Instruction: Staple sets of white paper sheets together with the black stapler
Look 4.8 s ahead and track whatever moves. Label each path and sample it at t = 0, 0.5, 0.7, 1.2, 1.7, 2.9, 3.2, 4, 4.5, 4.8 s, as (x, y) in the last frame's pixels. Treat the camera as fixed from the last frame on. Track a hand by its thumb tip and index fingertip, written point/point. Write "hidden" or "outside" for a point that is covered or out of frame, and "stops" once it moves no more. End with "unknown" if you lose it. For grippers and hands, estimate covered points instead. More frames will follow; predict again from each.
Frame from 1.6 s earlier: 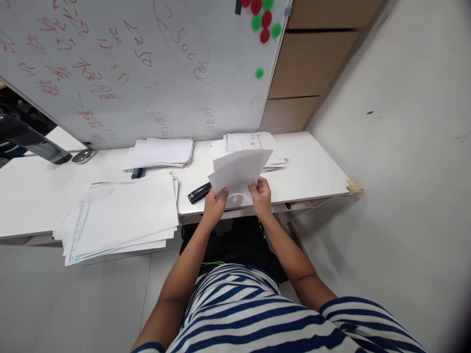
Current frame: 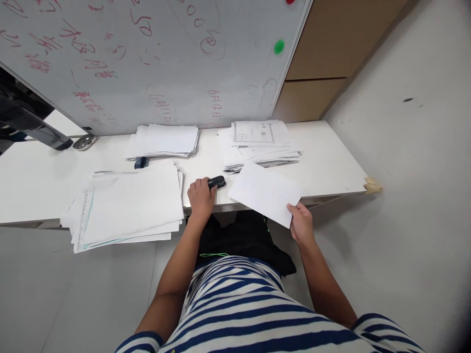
black stapler: (212, 183) (218, 189) (218, 191) (219, 187) (221, 188) (216, 186) stops
set of white paper sheets: (266, 193) (252, 206) (252, 200) (252, 192) (255, 192) (279, 188) (266, 191) (175, 142) stops
left hand: (214, 186)/(209, 180) (219, 193)/(217, 186) (223, 194)/(217, 185) (228, 170)/(223, 183) (228, 174)/(225, 184) (222, 190)/(214, 185) stops
right hand: (287, 204)/(287, 199) (275, 206)/(273, 202) (273, 198)/(270, 195) (271, 185)/(270, 181) (274, 181)/(271, 177) (300, 181)/(302, 181) (287, 186)/(288, 188) (184, 138)/(188, 141) (195, 146)/(198, 128) (241, 147)/(250, 132)

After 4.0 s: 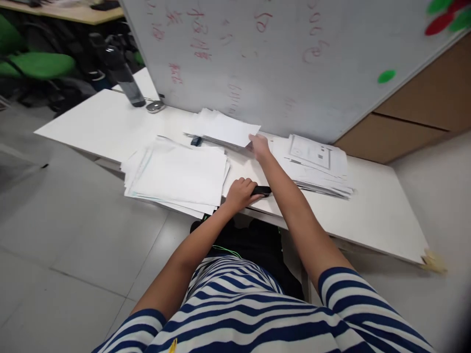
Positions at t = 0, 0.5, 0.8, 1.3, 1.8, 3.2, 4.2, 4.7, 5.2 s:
black stapler: (258, 190) (259, 190) (261, 187) (265, 186) (266, 186) (262, 188) (270, 192) (277, 195) (277, 195)
set of white sheets with printed border: (311, 153) (311, 153) (314, 151) (317, 146) (314, 150) (312, 149) (294, 189) (304, 188) (304, 187)
left hand: (263, 195)/(255, 187) (263, 195)/(254, 187) (262, 192)/(256, 185) (262, 191)/(255, 183) (263, 191)/(256, 183) (262, 192)/(256, 184) (283, 186)/(274, 181) (299, 192)/(287, 175) (300, 192)/(295, 189)
right hand: (246, 131)/(247, 134) (252, 141)/(261, 126) (295, 159)/(311, 147) (319, 158)/(327, 148) (316, 164)/(332, 148) (314, 162)/(312, 161) (339, 204)/(322, 191) (333, 205)/(328, 196) (315, 202)/(312, 195)

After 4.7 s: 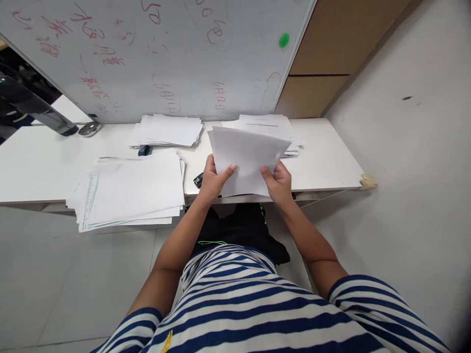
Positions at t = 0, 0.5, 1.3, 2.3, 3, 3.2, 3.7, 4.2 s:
black stapler: (200, 179) (200, 179) (200, 179) (214, 178) (215, 177) (219, 174) stops
set of white sheets with printed border: (246, 162) (249, 161) (238, 152) (255, 195) (252, 193) (250, 189) (250, 191) (252, 192)
left hand: (234, 166)/(225, 155) (240, 167)/(239, 165) (239, 169)/(237, 164) (218, 182)/(213, 177) (220, 183)/(216, 174) (222, 165)/(218, 166) (229, 160)/(221, 173) (230, 160)/(224, 171)
right hand: (264, 168)/(262, 161) (258, 171)/(258, 166) (256, 183)/(255, 177) (275, 199)/(273, 196) (272, 188)/(268, 185) (272, 180)/(270, 185) (269, 176)/(271, 181) (270, 175)/(272, 181)

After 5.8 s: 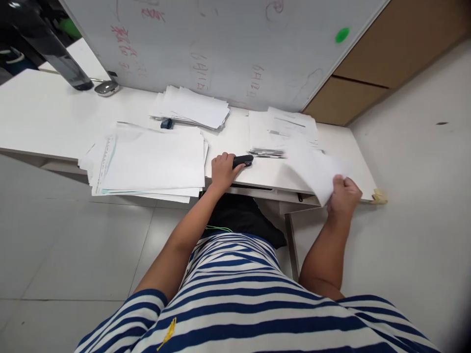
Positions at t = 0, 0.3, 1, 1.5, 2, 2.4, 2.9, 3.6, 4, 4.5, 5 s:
set of white sheets with printed border: hidden (261, 126) (201, 110) stops
set of white sheets with printed text: (291, 126) (291, 126) (291, 126) (291, 123) (293, 120) (290, 122) (288, 124) (289, 124) (295, 113) (285, 152) (285, 153)
left hand: (242, 164)/(234, 159) (242, 165)/(234, 160) (242, 165)/(234, 160) (242, 163)/(233, 158) (242, 163)/(233, 158) (242, 163)/(233, 158) (243, 163)/(233, 158) (242, 163)/(233, 157) (242, 163)/(233, 156) (259, 157)/(251, 153) (261, 154)/(251, 162)

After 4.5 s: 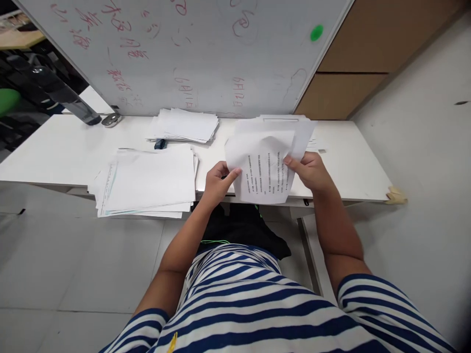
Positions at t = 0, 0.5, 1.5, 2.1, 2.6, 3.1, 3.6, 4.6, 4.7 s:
set of white sheets with printed text: (265, 162) (266, 164) (265, 166) (268, 162) (277, 171) (291, 173) (278, 189) (270, 193) (267, 193)
left hand: (237, 170)/(232, 166) (239, 167)/(232, 175) (251, 171)/(251, 167) (258, 174)/(260, 172) (240, 163)/(236, 165) (241, 177)/(243, 177) (234, 174)/(228, 165) (235, 179)/(231, 171) (234, 179)/(232, 171)
right hand: (286, 159)/(281, 160) (293, 157)/(285, 159) (268, 175)/(273, 165) (276, 190)/(276, 180) (285, 202)/(283, 197) (308, 198)/(307, 196) (306, 197)/(303, 198) (293, 198)/(292, 195) (290, 197)/(288, 194)

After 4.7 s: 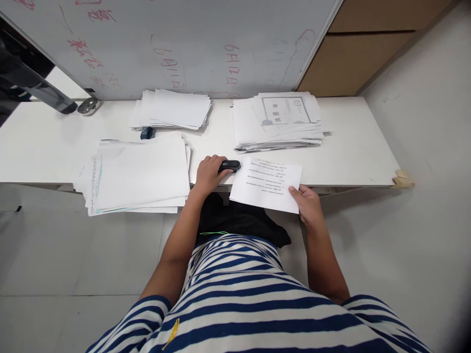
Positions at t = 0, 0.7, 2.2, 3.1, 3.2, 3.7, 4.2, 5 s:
set of white sheets with printed text: (266, 184) (260, 183) (261, 179) (305, 169) (292, 167) (220, 110) (173, 108) (183, 107)
left hand: (231, 169)/(228, 161) (231, 171)/(229, 160) (239, 146)/(229, 158) (234, 167)/(227, 160) (234, 168)/(227, 161) (234, 169)/(228, 161) (234, 167)/(226, 161) (234, 164)/(226, 159)
right hand: (290, 187)/(289, 184) (284, 182)/(281, 179) (284, 178)/(282, 175) (335, 175)/(337, 173) (325, 174)/(326, 173) (264, 111)/(264, 120) (197, 106)/(201, 90) (289, 121)/(294, 109)

